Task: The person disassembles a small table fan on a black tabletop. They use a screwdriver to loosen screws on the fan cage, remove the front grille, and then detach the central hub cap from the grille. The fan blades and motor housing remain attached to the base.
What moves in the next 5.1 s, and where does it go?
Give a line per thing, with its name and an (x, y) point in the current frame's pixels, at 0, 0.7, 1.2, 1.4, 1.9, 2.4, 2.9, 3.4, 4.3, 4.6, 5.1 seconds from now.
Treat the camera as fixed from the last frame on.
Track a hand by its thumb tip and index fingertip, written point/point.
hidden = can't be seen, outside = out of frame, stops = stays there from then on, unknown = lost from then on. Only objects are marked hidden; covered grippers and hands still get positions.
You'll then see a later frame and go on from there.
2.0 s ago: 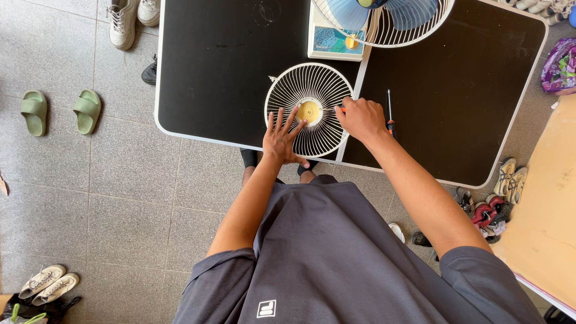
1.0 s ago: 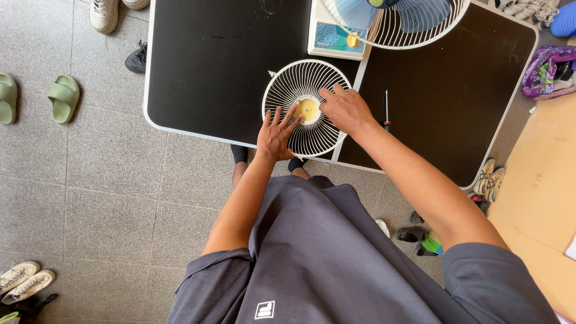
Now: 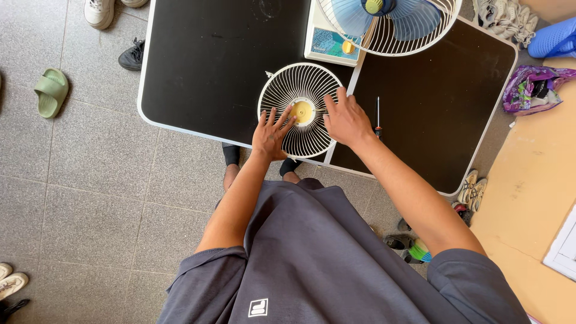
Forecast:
orange and black screwdriver: (324, 111) (324, 109) (322, 109) (322, 110) (322, 109) (319, 108) (321, 107) (319, 110) (311, 125) stops
left hand: (287, 157)/(296, 116) (289, 157)/(297, 115) (290, 157)/(298, 115) (291, 157)/(297, 115) (289, 156)/(297, 115) (289, 156)/(296, 115) (294, 154)/(288, 111) (292, 145)/(286, 111) stops
right hand: (331, 114)/(329, 96) (330, 111)/(324, 91) (331, 118)/(323, 103) (328, 115)/(337, 101) (341, 114)/(326, 95) (333, 115)/(320, 99) (330, 111)/(323, 99) (334, 118)/(319, 100) (313, 128)/(320, 124) stops

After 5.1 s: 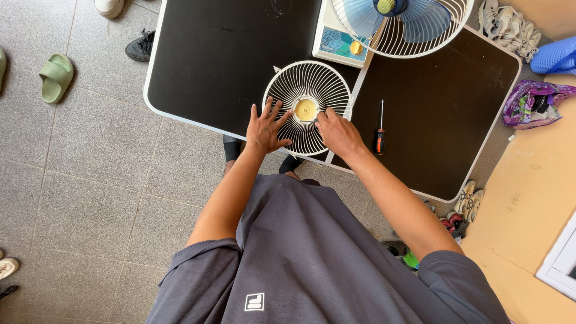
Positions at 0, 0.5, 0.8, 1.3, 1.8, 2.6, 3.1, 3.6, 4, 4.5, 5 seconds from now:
right hand: (317, 125)/(323, 122) (315, 119)/(324, 130) (312, 129)/(312, 129) (321, 120)/(321, 109) (321, 119)/(319, 106) (307, 124)/(314, 111) (316, 125)/(318, 111) (322, 129)/(304, 103) (315, 129)/(301, 105) (311, 130)/(310, 108) (313, 127)/(316, 116)

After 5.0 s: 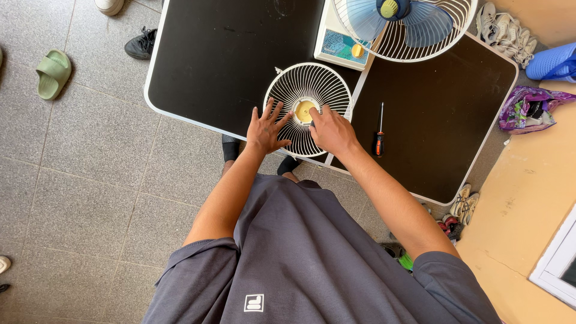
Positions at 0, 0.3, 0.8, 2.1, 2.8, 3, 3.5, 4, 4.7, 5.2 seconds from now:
orange and black screwdriver: (309, 125) (316, 106) (315, 104) (302, 100) (312, 102) (310, 100) (305, 103) stops
right hand: (313, 127)/(316, 116) (316, 110)/(320, 106) (316, 108)/(320, 103) (315, 105)/(306, 100) (317, 107)/(318, 91) (325, 106)/(307, 88) (314, 106)/(302, 91) (315, 106)/(309, 88) (318, 103)/(312, 91) (312, 104)/(305, 87)

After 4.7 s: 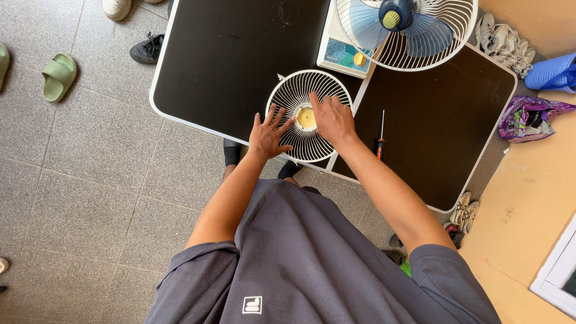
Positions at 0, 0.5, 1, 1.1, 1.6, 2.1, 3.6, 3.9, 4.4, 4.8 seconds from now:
orange and black screwdriver: (311, 108) (309, 109) (311, 108) (328, 107) (371, 137) (356, 142) stops
small metal screw: hidden hidden hidden hidden hidden hidden hidden hidden (300, 111) (325, 117)
left hand: (294, 149)/(294, 118) (293, 150)/(294, 119) (291, 150)/(292, 120) (290, 150)/(291, 120) (285, 146)/(283, 118) (286, 141)/(281, 116) (284, 108)/(281, 103) (285, 104)/(282, 101) (296, 110)/(296, 112) (321, 121)/(321, 116)
right hand: (323, 110)/(317, 98) (317, 111)/(310, 94) (325, 108)/(317, 101) (341, 114)/(333, 102) (371, 142)/(376, 140) (357, 148)/(366, 143) (301, 121)/(303, 123) (299, 123)/(301, 122) (304, 117)/(305, 113) (322, 122)/(317, 121)

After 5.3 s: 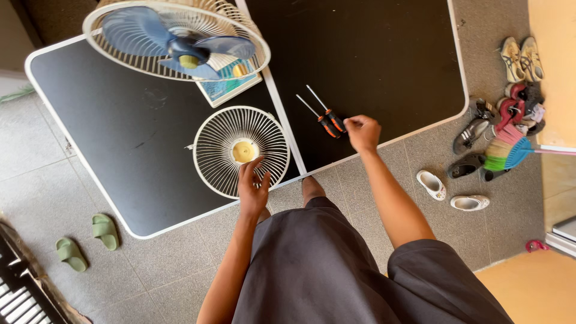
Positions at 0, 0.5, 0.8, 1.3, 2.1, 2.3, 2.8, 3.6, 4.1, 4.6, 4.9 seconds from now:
small metal screw: (320, 132) (373, 111) (372, 111) (369, 112) (363, 113) stops
small metal screw: hidden hidden hidden hidden hidden hidden hidden (245, 159) (249, 153) (305, 131) (330, 122)
left hand: (270, 174)/(261, 157) (252, 183)/(245, 169) (255, 182)/(248, 169) (252, 178)/(243, 168) (241, 168)/(240, 171) (241, 169)/(239, 170) (238, 163)/(237, 165) (239, 169)/(235, 169) (250, 171)/(241, 161) (290, 167)/(281, 151) (267, 171)/(264, 159)
right hand: (346, 119)/(348, 120) (370, 109)/(374, 112) (369, 110)/(375, 111) (351, 114)/(355, 108) (255, 170)/(250, 167) (256, 171)/(251, 167) (248, 167)/(247, 163) (247, 167)/(241, 164) (249, 161)/(247, 157) (316, 135)/(314, 132) (377, 118)/(378, 118)

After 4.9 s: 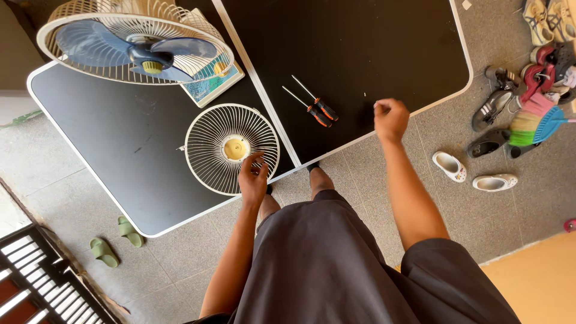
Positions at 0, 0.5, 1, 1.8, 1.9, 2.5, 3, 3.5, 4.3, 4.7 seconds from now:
small metal screw: (329, 111) (366, 95) (367, 95) (359, 100) stops
small metal screw: hidden hidden hidden hidden hidden hidden hidden (226, 143) (275, 130) (333, 127)
left hand: (266, 165)/(263, 152) (255, 172)/(254, 162) (275, 163)/(275, 152) (245, 165)/(237, 164) (242, 161)/(233, 155) (237, 155)/(234, 144) (241, 162)/(239, 148) (224, 150)/(223, 144) (272, 129)/(270, 129) (329, 127)/(329, 123)
right hand: (377, 103)/(379, 102) (367, 94)/(370, 95) (368, 97)/(371, 96) (275, 137)/(274, 134) (253, 147)/(252, 145) (239, 148)/(236, 143) (239, 146)/(238, 144) (230, 140)/(230, 143) (277, 132)/(278, 131) (332, 130)/(333, 130)

